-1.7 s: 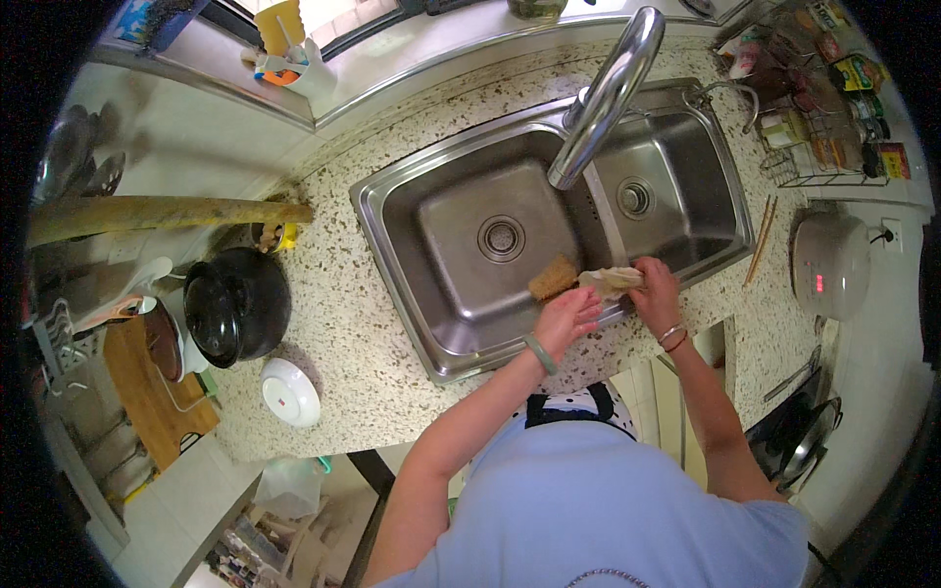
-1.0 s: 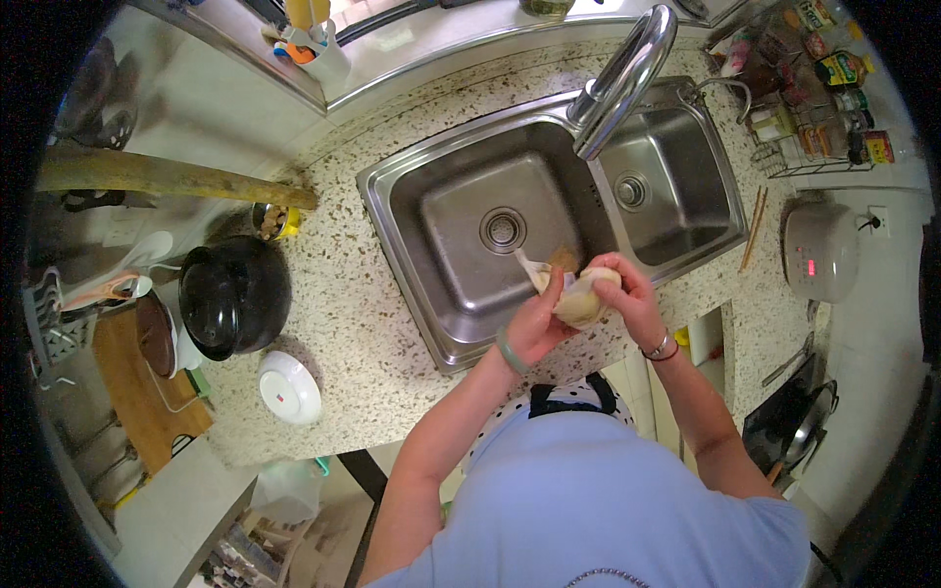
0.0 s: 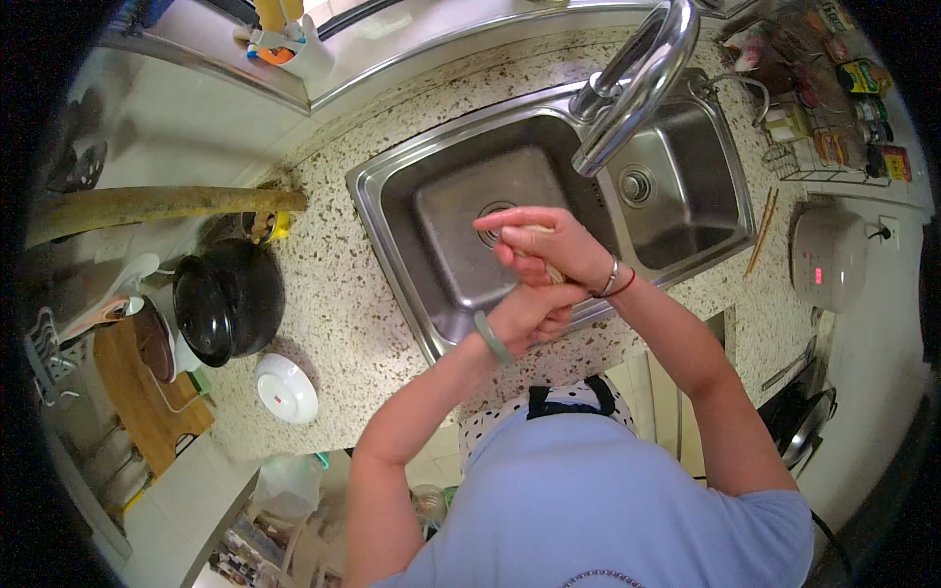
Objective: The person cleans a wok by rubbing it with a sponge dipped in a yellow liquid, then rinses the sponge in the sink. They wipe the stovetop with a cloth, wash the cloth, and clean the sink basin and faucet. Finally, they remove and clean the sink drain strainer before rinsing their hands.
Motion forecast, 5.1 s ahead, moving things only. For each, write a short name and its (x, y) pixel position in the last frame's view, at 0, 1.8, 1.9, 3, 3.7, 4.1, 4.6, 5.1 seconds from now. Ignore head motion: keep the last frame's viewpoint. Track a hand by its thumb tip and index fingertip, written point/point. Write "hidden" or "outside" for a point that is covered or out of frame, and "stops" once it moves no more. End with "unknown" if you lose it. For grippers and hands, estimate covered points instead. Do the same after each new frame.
pale yellow cloth: (547, 265) (515, 306) (519, 315) (625, 236) (566, 144) (667, 105) (622, 110) (580, 182)
left hand: (583, 291)/(563, 303) (506, 281)/(514, 272) (509, 289)/(515, 278) (582, 256)/(576, 239) (575, 139)/(562, 143) (652, 173)/(631, 145) (592, 183)/(583, 172) (548, 185)/(561, 182)
right hand: (508, 234)/(483, 228) (547, 302)/(543, 271) (541, 309)/(537, 279) (666, 258)/(672, 240) (572, 170)/(568, 162) (684, 119)/(679, 115) (599, 129)/(597, 111) (592, 192)/(580, 178)

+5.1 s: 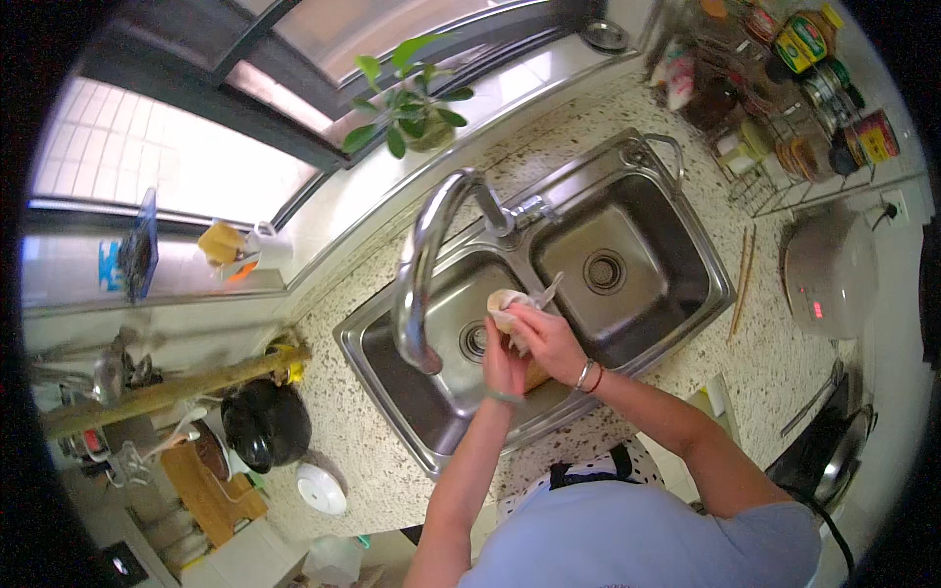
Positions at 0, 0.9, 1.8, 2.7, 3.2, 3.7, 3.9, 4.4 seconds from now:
pale yellow cloth: (518, 309) (374, 298) (346, 314) (544, 407) (412, 460) (347, 353) (340, 343) (390, 457)
left hand: (491, 318)/(509, 306) (381, 314)/(372, 298) (361, 374)/(348, 362) (500, 459)/(494, 440) (435, 490)/(410, 471) (361, 369)/(345, 351) (352, 359)/(335, 343) (410, 485)/(386, 468)
right hand: (522, 323)/(512, 310) (384, 312)/(383, 308) (359, 356)/(338, 337) (545, 425)/(538, 419) (440, 495)/(417, 477) (375, 398)/(352, 371) (366, 388)/(343, 362) (415, 494)/(394, 484)

